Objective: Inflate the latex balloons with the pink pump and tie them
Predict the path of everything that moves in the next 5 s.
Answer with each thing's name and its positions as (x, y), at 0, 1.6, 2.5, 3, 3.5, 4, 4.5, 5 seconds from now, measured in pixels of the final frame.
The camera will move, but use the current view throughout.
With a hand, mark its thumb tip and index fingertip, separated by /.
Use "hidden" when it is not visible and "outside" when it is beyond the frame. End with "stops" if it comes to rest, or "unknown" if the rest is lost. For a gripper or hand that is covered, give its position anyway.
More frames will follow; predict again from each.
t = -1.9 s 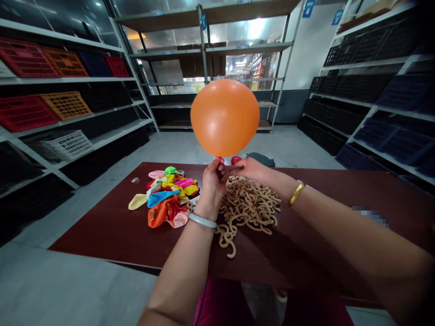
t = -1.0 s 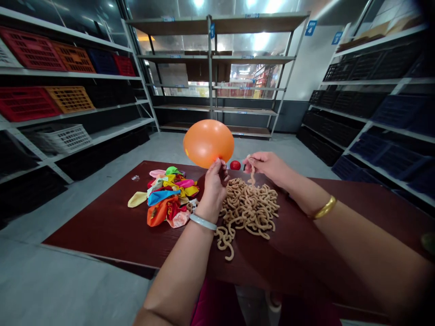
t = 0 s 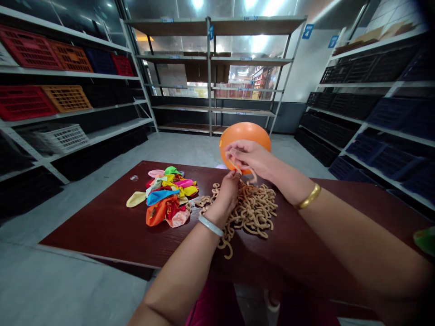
orange inflated balloon: (246, 141) (266, 143) (272, 152) (276, 148) (272, 149) (272, 147) (272, 146) (278, 138)
tan curved tying hook: (251, 176) (250, 178) (262, 185) (264, 185) (262, 186) (263, 189) (263, 192) (258, 188)
left hand: (245, 171)/(243, 174) (250, 173)/(250, 178) (262, 184)/(264, 187) (264, 183)/(265, 186) (263, 183)/(265, 186) (264, 186)/(265, 191) (261, 189)/(261, 194) (261, 184)/(262, 188)
right hand: (229, 153)/(224, 152) (256, 184)/(252, 185) (269, 181)/(268, 182) (273, 180)/(269, 179) (270, 182)/(267, 182) (269, 182)/(268, 180) (267, 186)/(272, 187) (272, 182)/(272, 184)

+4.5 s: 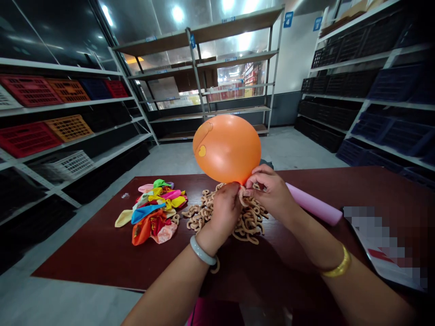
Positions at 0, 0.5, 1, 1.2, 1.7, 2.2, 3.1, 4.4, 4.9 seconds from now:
orange inflated balloon: (227, 149) (229, 140) (232, 131) (219, 145) (226, 138) (223, 143) (202, 175) hidden hidden
bright pink balloon: (174, 194) (174, 194) (174, 194) (174, 194) (174, 194) (174, 194) (174, 194) (236, 173) (251, 178)
left hand: (242, 193)/(243, 198) (238, 188)/(241, 192) (243, 189)/(247, 192) (249, 191)/(252, 194) (242, 185)/(246, 196) (244, 188)/(246, 189) (225, 188)/(228, 182) (222, 171)/(234, 175) (252, 201)/(254, 197)
right hand: (244, 189)/(249, 190) (248, 185)/(249, 187) (249, 182)/(247, 179) (253, 177)/(251, 178) (246, 182)/(244, 180) (245, 172)/(247, 173) (184, 203)/(182, 200) (230, 172)/(230, 173) (247, 167)/(240, 162)

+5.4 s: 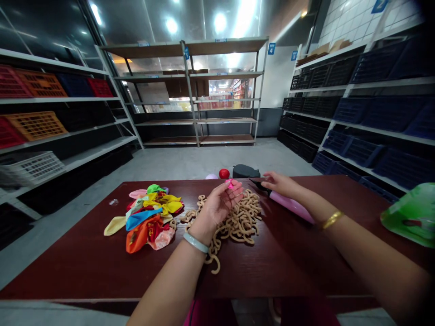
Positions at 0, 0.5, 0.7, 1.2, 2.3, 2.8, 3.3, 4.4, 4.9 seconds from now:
bright pink balloon: (232, 185) (205, 182) (205, 181) (210, 183) (214, 182) (216, 181) (204, 179) (209, 178) (205, 180)
pink hand pump: (287, 202) (256, 192) (252, 197) (256, 200) (258, 200) (257, 201) (252, 201) (256, 201) (255, 201)
left hand: (230, 183)/(235, 182) (206, 177)/(209, 177) (207, 177)/(210, 177) (220, 179)/(221, 180) (223, 180)/(223, 180) (223, 179)/(225, 178) (220, 177)/(222, 178) (217, 177)/(220, 174) (215, 179)/(214, 179)
right hand: (260, 186)/(260, 178) (250, 196)/(251, 180) (244, 202)/(246, 187) (249, 203)/(250, 188) (252, 205)/(250, 190) (250, 206)/(249, 190) stops

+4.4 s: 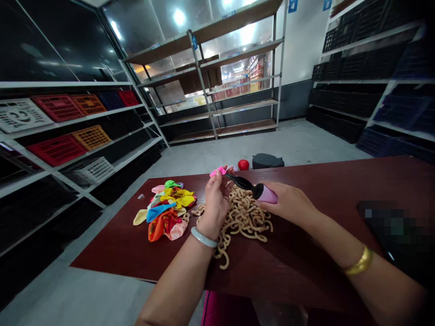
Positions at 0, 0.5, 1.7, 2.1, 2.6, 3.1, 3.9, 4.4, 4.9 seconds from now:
bright pink balloon: (217, 171) (214, 173) (221, 176) (224, 176) (216, 172) (215, 182) (172, 177) (197, 181) (167, 178)
pink hand pump: (270, 195) (269, 195) (271, 194) (271, 193) (268, 197) (266, 199) (262, 205) (258, 207) (262, 206)
left hand: (220, 172)/(225, 168) (219, 173)/(219, 173) (229, 174)/(230, 173) (234, 176)/(239, 177) (231, 176)/(227, 167) (220, 170)/(231, 175) (191, 166)/(192, 183) (219, 174)/(219, 193) (192, 168)/(193, 186)
right hand: (260, 201)/(259, 184) (260, 202)/(259, 186) (262, 201)/(259, 184) (264, 200)/(261, 182) (262, 203)/(258, 185) (260, 207)/(255, 186) (256, 213)/(253, 192) (250, 215)/(253, 198) (255, 214)/(253, 194)

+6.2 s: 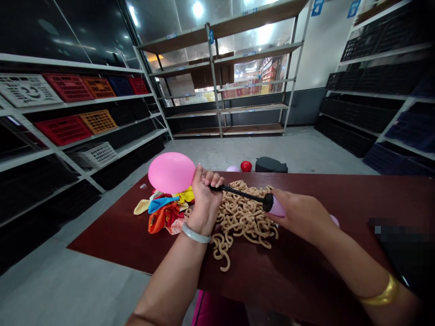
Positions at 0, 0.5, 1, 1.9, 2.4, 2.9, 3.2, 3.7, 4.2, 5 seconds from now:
bright pink balloon: (172, 173) (196, 175) (174, 176) (150, 148) (180, 148) (85, 148) (152, 150) (117, 143) (176, 150) (169, 148)
pink hand pump: (279, 206) (266, 210) (289, 197) (299, 154) (283, 165) (288, 158) (278, 167) (289, 159) (285, 169) (287, 166)
left hand: (202, 163)/(203, 181) (227, 170)/(230, 189) (206, 165)/(209, 182) (193, 130)/(198, 150) (228, 133)/(232, 155) (172, 116)/(189, 150) (219, 128)/(230, 157) (180, 121)/(189, 147) (233, 136)/(236, 158) (213, 134)/(224, 156)
right hand: (267, 212)/(269, 191) (258, 216)/(262, 199) (277, 200)/(279, 185) (286, 156)/(288, 146) (265, 166)/(268, 161) (272, 160)/(277, 148) (263, 167)/(268, 161) (273, 162)/(279, 152) (268, 167)/(274, 162) (270, 166)/(277, 160)

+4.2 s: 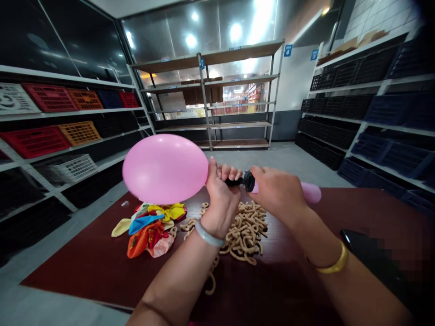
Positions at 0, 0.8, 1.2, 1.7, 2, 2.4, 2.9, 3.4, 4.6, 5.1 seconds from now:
bright pink balloon: (165, 169) (158, 167) (157, 162) (131, 166) (164, 165) (123, 161) (144, 167) (158, 161) (147, 159) (141, 163)
left hand: (218, 156)/(221, 176) (201, 154)/(211, 173) (202, 152)/(210, 171) (180, 149)/(188, 168) (214, 157)/(220, 177) (179, 147)/(188, 169) (199, 152)/(206, 173) (203, 153)/(207, 172) (195, 150)/(199, 169) (190, 150)/(199, 170)
right hand: (251, 183)/(256, 179) (253, 182)/(259, 176) (246, 186)/(252, 179) (254, 182)/(261, 175) (243, 187)/(252, 181) (249, 185)/(254, 176) (252, 183)/(259, 177) (245, 188)/(252, 179) (248, 193)/(251, 180) (257, 190)/(264, 181)

